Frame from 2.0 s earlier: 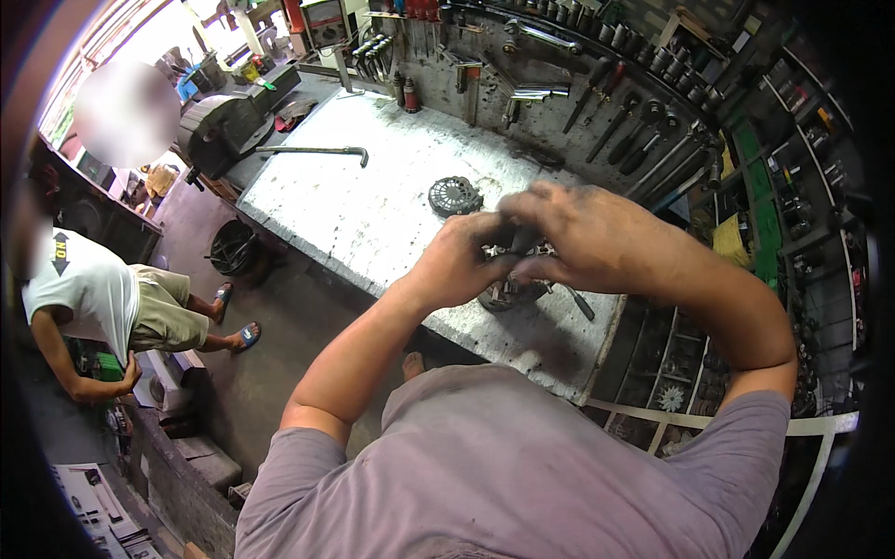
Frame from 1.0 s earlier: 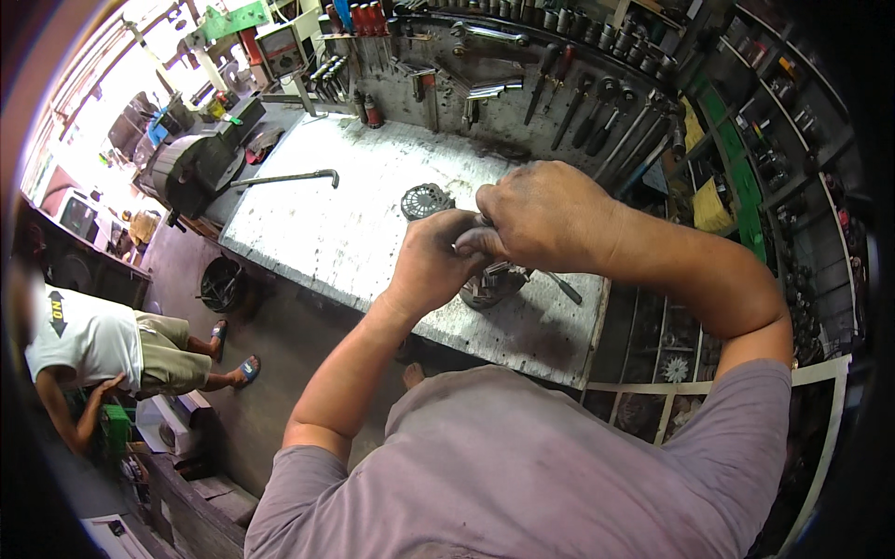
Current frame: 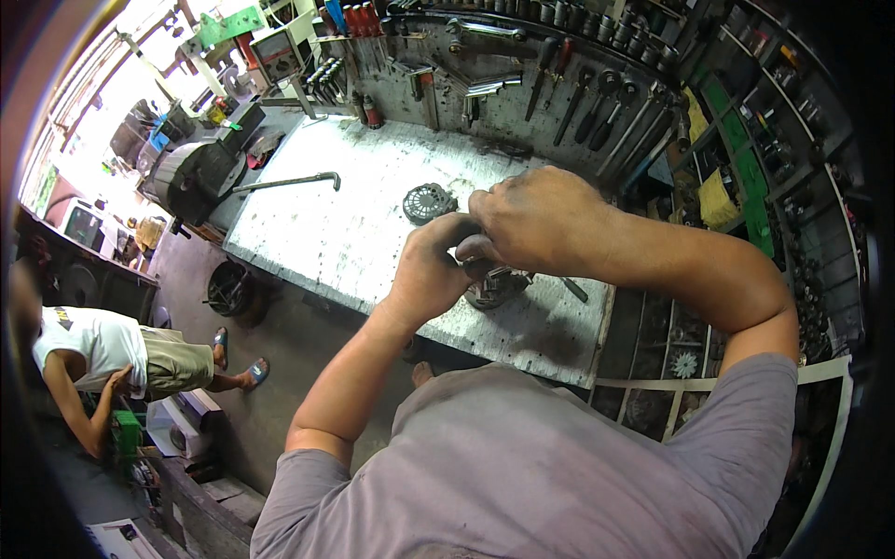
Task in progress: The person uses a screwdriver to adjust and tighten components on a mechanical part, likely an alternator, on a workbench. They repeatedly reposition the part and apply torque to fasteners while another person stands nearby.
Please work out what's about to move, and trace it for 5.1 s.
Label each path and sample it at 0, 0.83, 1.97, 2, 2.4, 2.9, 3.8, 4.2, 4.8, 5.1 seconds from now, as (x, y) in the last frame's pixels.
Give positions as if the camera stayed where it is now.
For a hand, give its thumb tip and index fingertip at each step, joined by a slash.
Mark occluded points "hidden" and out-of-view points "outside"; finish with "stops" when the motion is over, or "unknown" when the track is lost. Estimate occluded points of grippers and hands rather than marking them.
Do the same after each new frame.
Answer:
black-handled screwdriver: (468, 240) (471, 237) (530, 211) (531, 212) (542, 213) (540, 209) (523, 219) (527, 212) (531, 215) (524, 202)
left hand: (480, 255)/(480, 231) (485, 258)/(480, 239) (522, 244)/(526, 223) (521, 245)/(526, 224) (536, 255)/(540, 225) (549, 233)/(548, 198) (534, 238)/(529, 202) (529, 232)/(531, 205) (541, 244)/(539, 203) (568, 220)/(559, 206)
right hand: (497, 247)/(500, 220) (492, 256)/(487, 232) (533, 216)/(540, 185) (533, 219)/(539, 188) (538, 220)/(567, 200) (542, 220)/(554, 190) (539, 217)/(549, 194) (534, 221)/(548, 197) (528, 211)/(554, 201) (572, 166)/(578, 171)

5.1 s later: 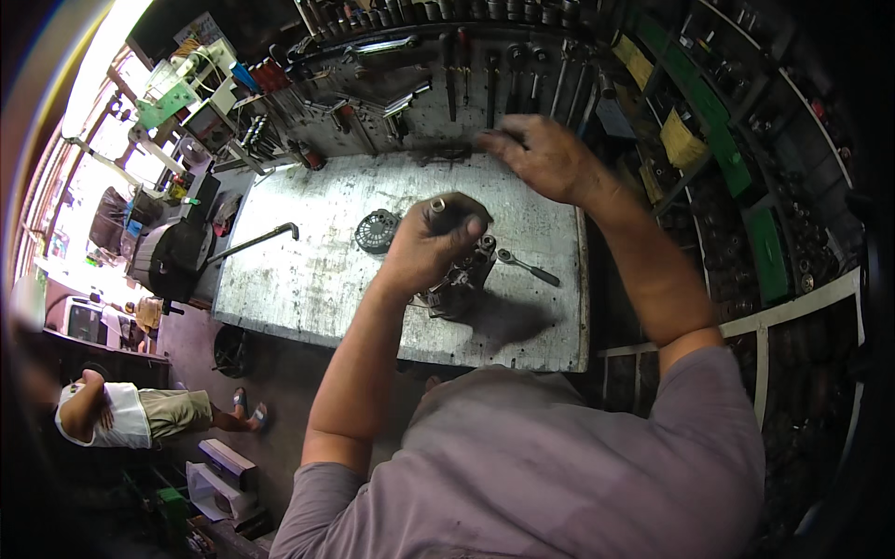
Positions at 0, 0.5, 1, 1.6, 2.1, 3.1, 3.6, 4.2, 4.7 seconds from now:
black-handled screwdriver: (442, 214) (435, 206) (463, 220) (479, 217) (491, 216) (481, 238) (482, 225) (484, 221) (491, 220)
metal ratchet wrench: (529, 267) (522, 250) (471, 186) (461, 200) (477, 193) (441, 138) (482, 180) (470, 167) (495, 178)
left hand: (490, 218)/(481, 206) (474, 214)/(472, 204) (497, 224)/(493, 221) (513, 228)/(509, 226) (506, 228)/(509, 212) (481, 264)/(489, 249) (486, 260)/(493, 245) stops
right hand: (485, 160)/(500, 161) (511, 250)/(510, 233) (484, 207)/(450, 167) (501, 204)/(454, 182) (493, 203)/(464, 194) (490, 222)/(461, 196) (497, 219)/(502, 189) (500, 212)/(490, 175) (513, 219)/(511, 188)

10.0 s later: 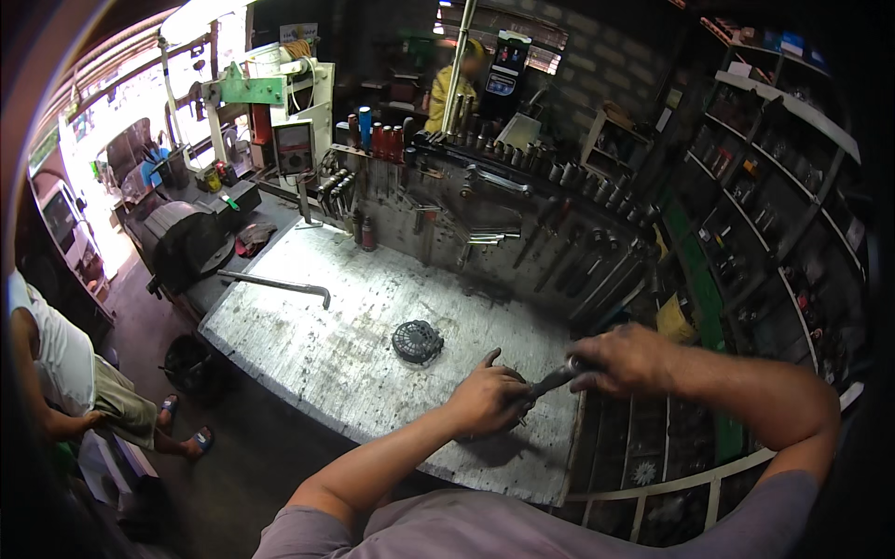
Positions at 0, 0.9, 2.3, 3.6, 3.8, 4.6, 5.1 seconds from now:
metal ratchet wrench: (587, 363) (593, 362) (591, 367) (587, 367) (551, 309) (570, 358) (574, 364)
right hand: (576, 387)/(572, 362) (574, 385)/(580, 361) (574, 392)/(576, 372) (574, 388)/(583, 365) (579, 373)/(555, 353) (566, 374)/(572, 360) (580, 380)/(576, 366)

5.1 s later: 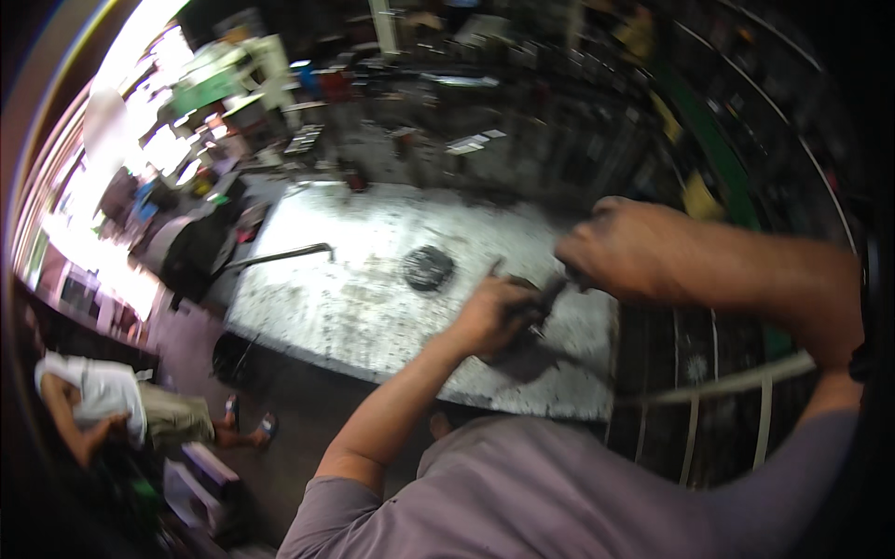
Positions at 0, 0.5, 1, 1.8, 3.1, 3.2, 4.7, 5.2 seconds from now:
black-handled screwdriver: (551, 289) (563, 285) (566, 280) (564, 277) (568, 278) (571, 277) (569, 288) (551, 291)
metal ratchet wrench: (579, 261) (579, 237) (581, 235) (601, 241) (599, 240) (606, 240) (607, 260) (586, 258)
left hand: (534, 315)/(540, 308) (546, 312)/(554, 301) (549, 308)/(556, 299) (549, 310)/(555, 300) (550, 313)/(556, 302) (551, 313)/(557, 301) (548, 315)/(553, 303) (537, 316)/(546, 301)
right hand: (589, 280)/(583, 263) (608, 276)/(579, 253) (613, 274)/(583, 252) (594, 276)/(589, 251) (588, 265)/(590, 240) (590, 265)/(598, 245) (588, 279)/(597, 253) (567, 284)/(569, 229)

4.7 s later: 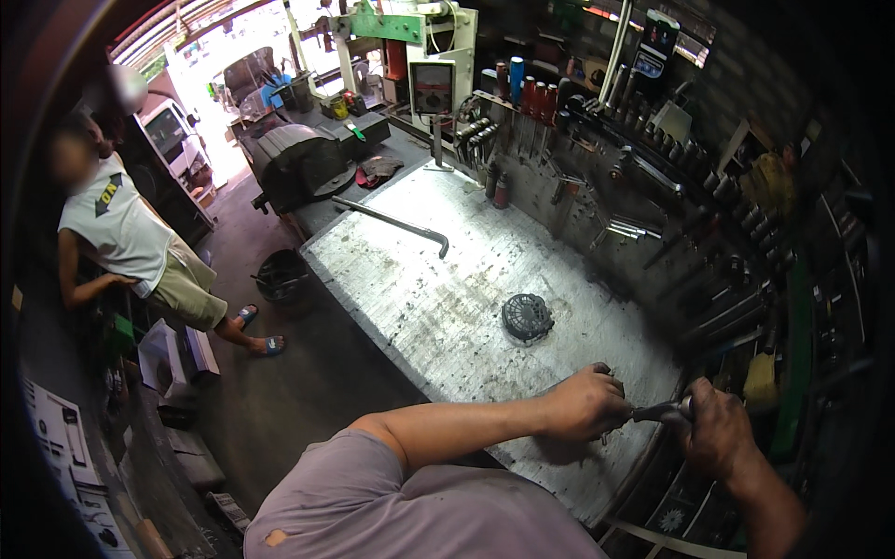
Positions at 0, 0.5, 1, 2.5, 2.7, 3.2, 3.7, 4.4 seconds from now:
black-handled screwdriver: (649, 414) (637, 410) (642, 393) (629, 379) (627, 388) (631, 380) (630, 386) (625, 387)
metal ratchet wrench: (694, 411) (685, 405) (682, 383) (671, 368) (651, 363) (677, 366) (677, 375) (643, 351)
left hand: (616, 424)/(625, 416) (608, 420)/(622, 412) (575, 416)/(593, 376) (602, 396)/(615, 384) (601, 398)/(616, 386) (600, 397)/(614, 385) (597, 396)/(610, 384) (592, 398)/(609, 381)
right hand: (670, 418)/(690, 401) (658, 416)/(688, 375) (654, 400)/(674, 373) (650, 396)/(655, 369) (649, 390)/(648, 365) (654, 401)/(668, 371) (648, 398)/(666, 389) (663, 392)/(648, 364)

